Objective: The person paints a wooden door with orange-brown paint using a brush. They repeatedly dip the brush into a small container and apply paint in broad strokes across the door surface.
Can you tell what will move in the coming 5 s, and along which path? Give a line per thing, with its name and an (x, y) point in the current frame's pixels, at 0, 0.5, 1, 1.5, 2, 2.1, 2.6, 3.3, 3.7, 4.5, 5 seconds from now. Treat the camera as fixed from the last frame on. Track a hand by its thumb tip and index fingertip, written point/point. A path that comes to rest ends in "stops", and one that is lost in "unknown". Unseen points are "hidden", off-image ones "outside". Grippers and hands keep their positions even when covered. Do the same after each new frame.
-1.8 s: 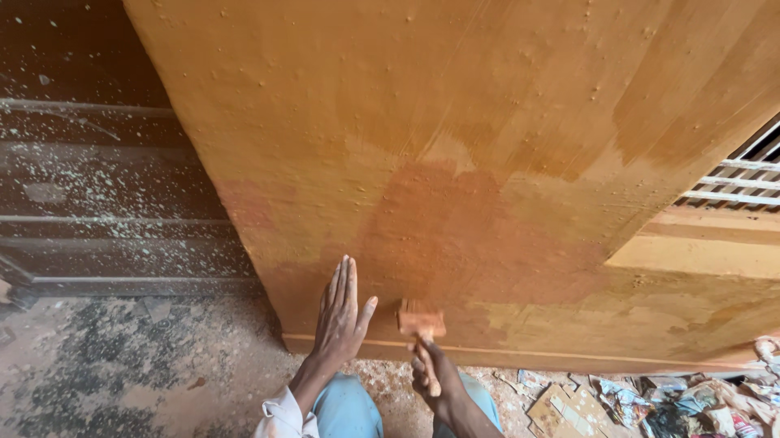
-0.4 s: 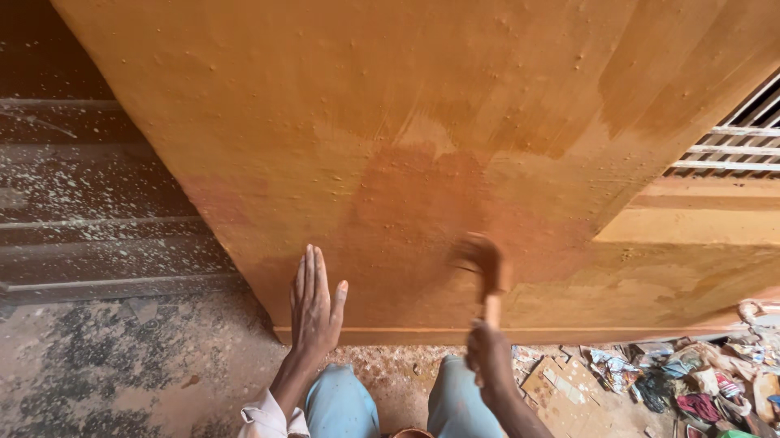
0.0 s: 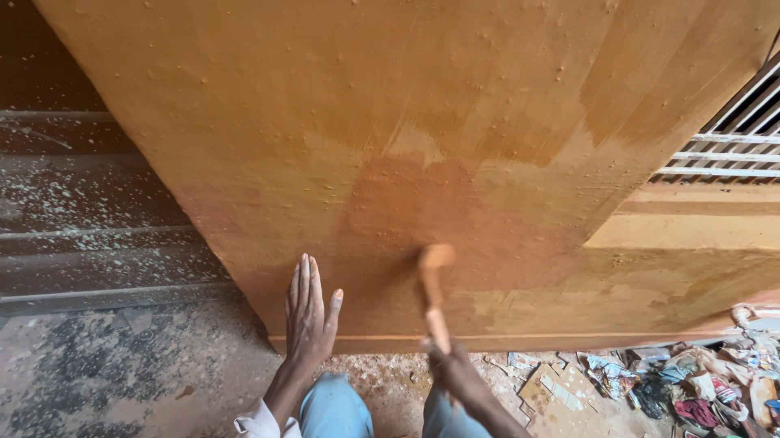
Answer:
wide paintbrush coated in orange paint: (434, 307) (526, 312) (451, 299) (432, 300) (519, 319) (498, 297) (497, 299) (517, 286) (513, 289) (436, 302) (520, 314)
left hand: (339, 292)/(310, 259) (344, 296)/(313, 260) (364, 298)/(337, 263) (361, 304)/(336, 269) (354, 300)/(325, 263) (355, 300)/(327, 264) (353, 299)/(325, 263) (353, 297)/(325, 262) stops
right hand: (432, 338)/(435, 353) (524, 320)/(497, 330) (465, 326)/(442, 335) (433, 329)/(428, 336) (495, 318)/(492, 322) (475, 317)/(472, 319) (481, 321)/(472, 317) (505, 306)/(503, 307) (497, 308)/(491, 314) (436, 327)/(431, 335) (491, 320)/(488, 324)

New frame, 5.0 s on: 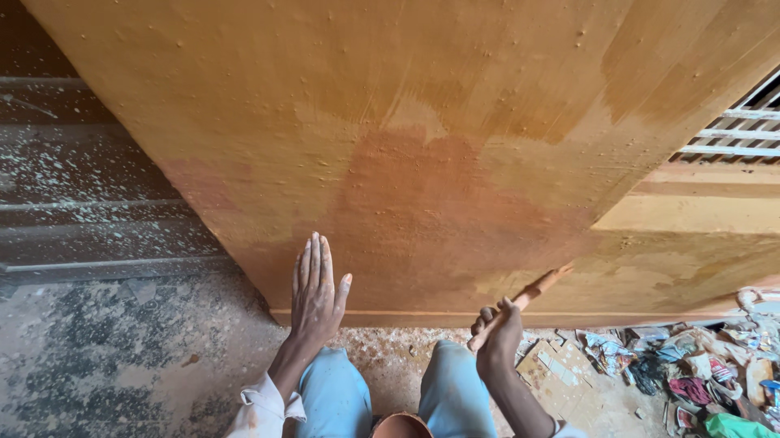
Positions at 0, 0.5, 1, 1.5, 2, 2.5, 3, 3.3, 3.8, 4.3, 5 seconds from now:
wide paintbrush coated in orange paint: (524, 298) (478, 277) (439, 290) (567, 289) (415, 303) (377, 303) (368, 247) (373, 294) (366, 248) (386, 328) (384, 285)
right hand: (494, 303)/(490, 307) (473, 302)/(469, 307) (446, 321)/(441, 319) (538, 289)/(534, 291) (403, 339)/(411, 330) (374, 369)/(388, 312) (422, 315)/(442, 278) (431, 305)/(441, 284) (446, 297)/(456, 278) (450, 291)/(453, 281) (449, 296)/(453, 286)

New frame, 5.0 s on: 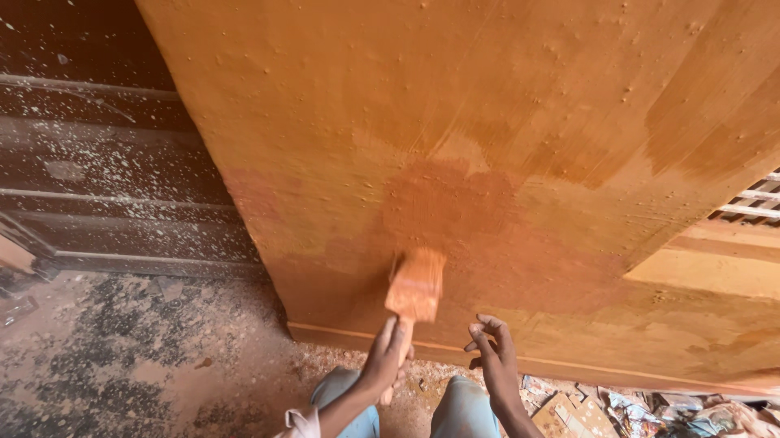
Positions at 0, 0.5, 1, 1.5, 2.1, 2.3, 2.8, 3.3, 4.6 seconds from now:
wide paintbrush coated in orange paint: (409, 309) (444, 341) (491, 293) (435, 341) (549, 323) (459, 317) (557, 319) (448, 344) (500, 310)
left hand: (403, 325)/(410, 320) (431, 365)/(433, 346) (402, 311)/(385, 268) (389, 301)/(370, 263) (389, 299)/(369, 262) (388, 298)/(368, 262) (385, 298)/(364, 262) (379, 301)/(359, 265) (375, 297)/(354, 261)
right hand: (474, 329)/(478, 319) (433, 356)/(427, 365) (488, 315)/(470, 310) (430, 358)/(435, 345) (517, 328)/(520, 335) (460, 340)/(461, 342) (534, 322)/(527, 333) (435, 360)/(449, 351) (485, 348)/(514, 319)

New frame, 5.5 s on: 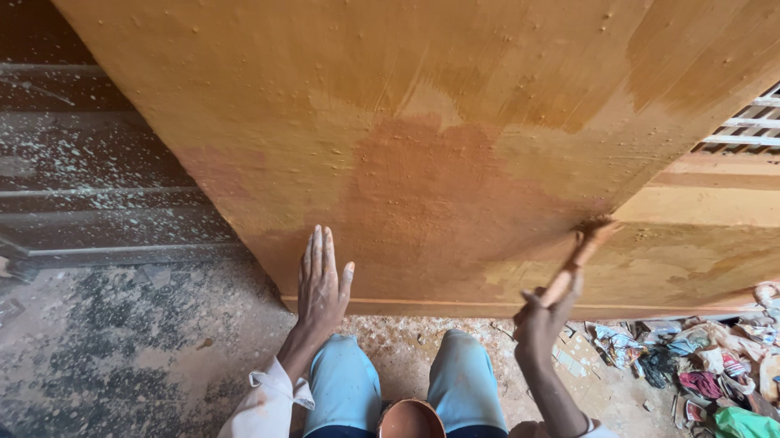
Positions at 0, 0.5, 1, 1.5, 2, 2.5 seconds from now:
wide paintbrush coated in orange paint: (573, 264) (520, 263) (423, 277) (479, 245) (414, 255) (400, 289)
left hand: (350, 262)/(324, 229) (352, 262)/(326, 229) (357, 265)/(328, 231) (365, 274)/(342, 238) (360, 268)/(334, 231) (357, 265)/(332, 228)
right hand: (518, 298)/(571, 268) (497, 308)/(530, 271) (441, 342)/(439, 285) (459, 304)/(484, 264) (408, 311)/(419, 269) (407, 330)/(418, 297)

